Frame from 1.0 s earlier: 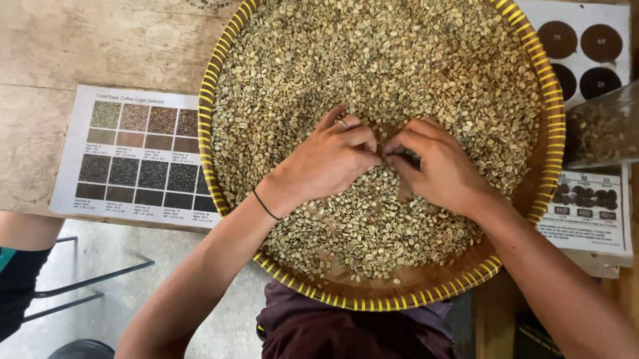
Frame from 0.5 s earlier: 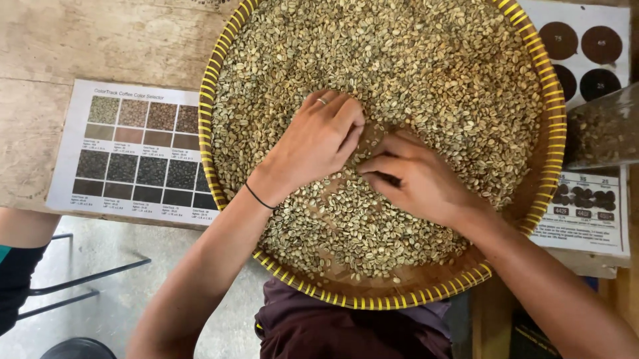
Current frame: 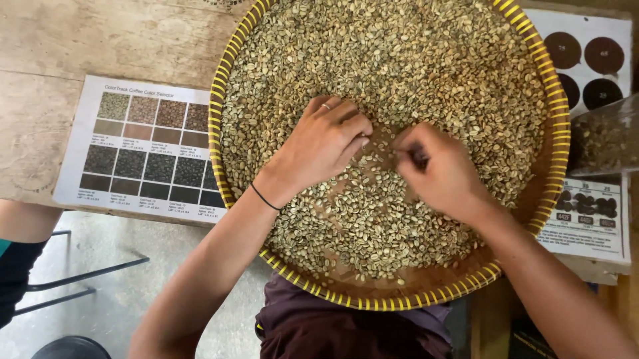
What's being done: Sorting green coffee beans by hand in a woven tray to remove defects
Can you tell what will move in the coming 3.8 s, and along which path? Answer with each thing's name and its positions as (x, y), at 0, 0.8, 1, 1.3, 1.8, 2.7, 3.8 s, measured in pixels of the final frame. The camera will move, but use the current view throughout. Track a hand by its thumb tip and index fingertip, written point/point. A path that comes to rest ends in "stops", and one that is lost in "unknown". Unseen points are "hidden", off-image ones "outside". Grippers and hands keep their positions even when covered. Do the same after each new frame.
small bunch of green coffee beans: (377, 152) (382, 151) (380, 169) (376, 173) (373, 165) (389, 173) (396, 186)
left hand: (363, 139)/(364, 136) (366, 143)/(372, 137) (366, 145)/(374, 140) (366, 149)/(374, 142) (369, 147)/(377, 142) (376, 119)/(377, 150) (379, 214)/(378, 211)
right hand: (402, 160)/(400, 156) (401, 166)/(397, 163) (396, 194)/(391, 194) (387, 197)/(385, 191) (384, 188)/(379, 184) (415, 204)/(403, 203) (423, 198)/(415, 198)

